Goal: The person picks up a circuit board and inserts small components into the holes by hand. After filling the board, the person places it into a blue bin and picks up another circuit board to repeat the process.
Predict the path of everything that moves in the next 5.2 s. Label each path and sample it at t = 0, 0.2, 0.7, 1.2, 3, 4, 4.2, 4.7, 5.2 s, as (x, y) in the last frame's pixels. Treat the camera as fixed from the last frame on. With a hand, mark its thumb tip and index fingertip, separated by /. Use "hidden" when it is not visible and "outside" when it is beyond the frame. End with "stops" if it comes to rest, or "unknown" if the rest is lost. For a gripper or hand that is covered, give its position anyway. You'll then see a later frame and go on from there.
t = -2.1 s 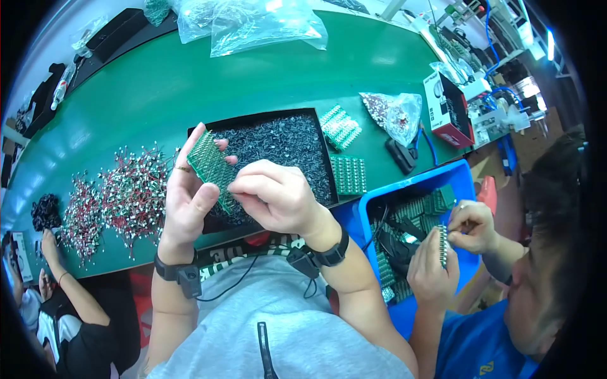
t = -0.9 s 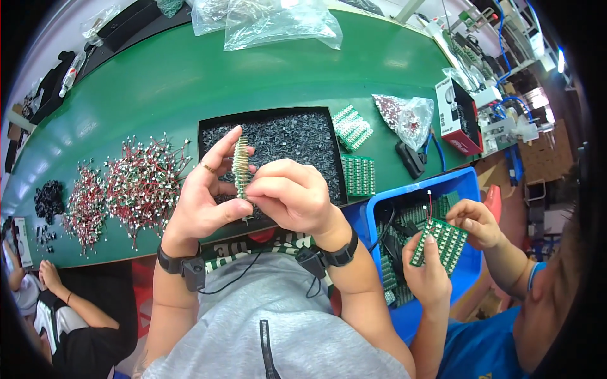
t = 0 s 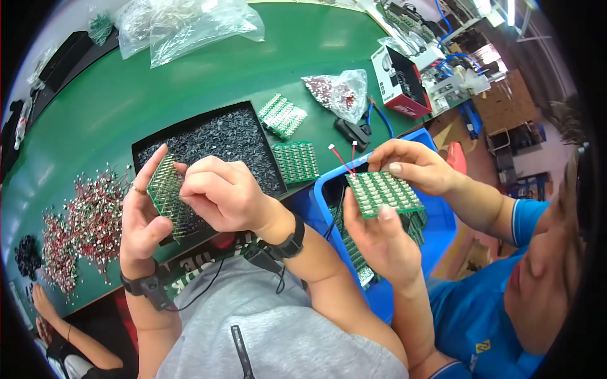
green circuit board with protruding leads: (168, 192) (169, 193) (175, 195) (165, 191) (169, 192) (161, 194) (158, 193) (156, 193) (152, 189)
left hand: (168, 223)/(164, 147) (172, 227)/(165, 151) (174, 226)/(172, 153) (167, 218)/(160, 145) (173, 218)/(162, 153) (149, 204)/(158, 160) (146, 200)/(156, 156) (138, 204)/(151, 154) (140, 197)/(149, 147)

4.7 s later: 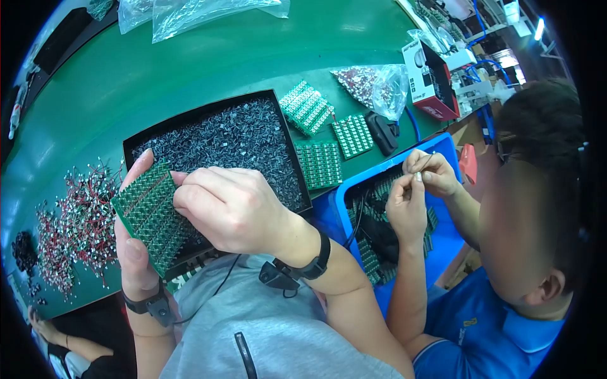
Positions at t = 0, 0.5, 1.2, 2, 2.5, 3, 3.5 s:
green circuit board with protruding leads: (152, 214) (146, 208) (145, 201) (157, 199) (160, 201) (154, 203) (149, 205)
left hand: (129, 245)/(146, 155) (131, 230)/(142, 147) (116, 221)/(136, 146) (146, 215)/(154, 146) (149, 220)/(158, 148) (136, 221)/(151, 146) (127, 222)/(152, 148)
right hand: (184, 204)/(186, 200) (186, 213)/(181, 206) (194, 203)/(189, 196) (185, 216)/(181, 208) (184, 233)/(180, 226) (182, 227)/(181, 215) (186, 235)/(185, 228)

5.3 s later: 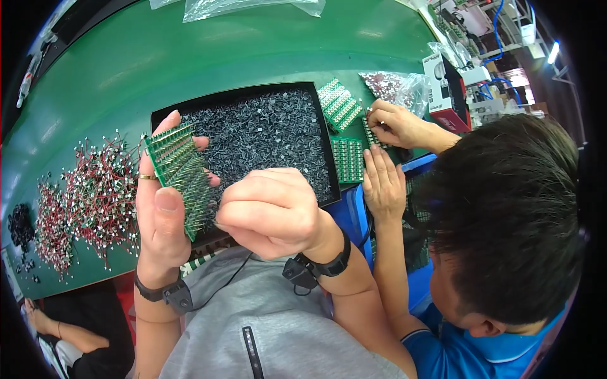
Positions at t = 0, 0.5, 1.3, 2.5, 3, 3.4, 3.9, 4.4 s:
green circuit board with protruding leads: (180, 175) (180, 173) (180, 168) (182, 168) (194, 166) (195, 169) stops
left hand: (170, 195)/(175, 118) (161, 186)/(173, 115) (164, 175)/(172, 115) (165, 177)/(174, 114) (194, 179)/(184, 115) (188, 184)/(190, 119) (181, 184)/(190, 119) (171, 174)/(197, 114)
right hand: (221, 223)/(218, 217) (218, 200)/(220, 195) (222, 195)/(213, 191) (219, 206)/(215, 198) (220, 209)/(213, 204) (214, 212)/(219, 200) (219, 201)/(224, 197) (219, 180)/(214, 175)

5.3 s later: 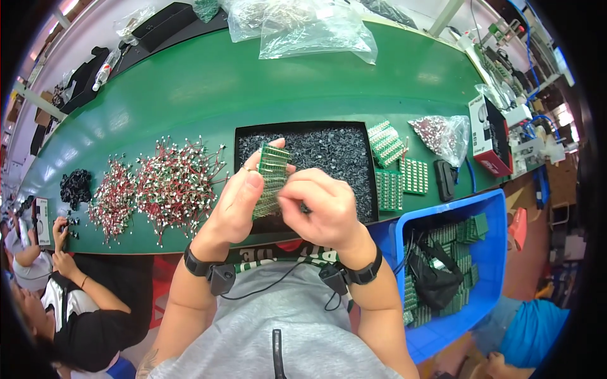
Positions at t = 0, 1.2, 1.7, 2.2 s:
left hand: (256, 171)/(281, 146) (266, 178)/(288, 149) (265, 176)/(287, 144) (241, 169)/(277, 145)
right hand: (285, 194)/(285, 190) (285, 182)/(287, 183) (288, 178)/(289, 175) (292, 178)/(295, 176)

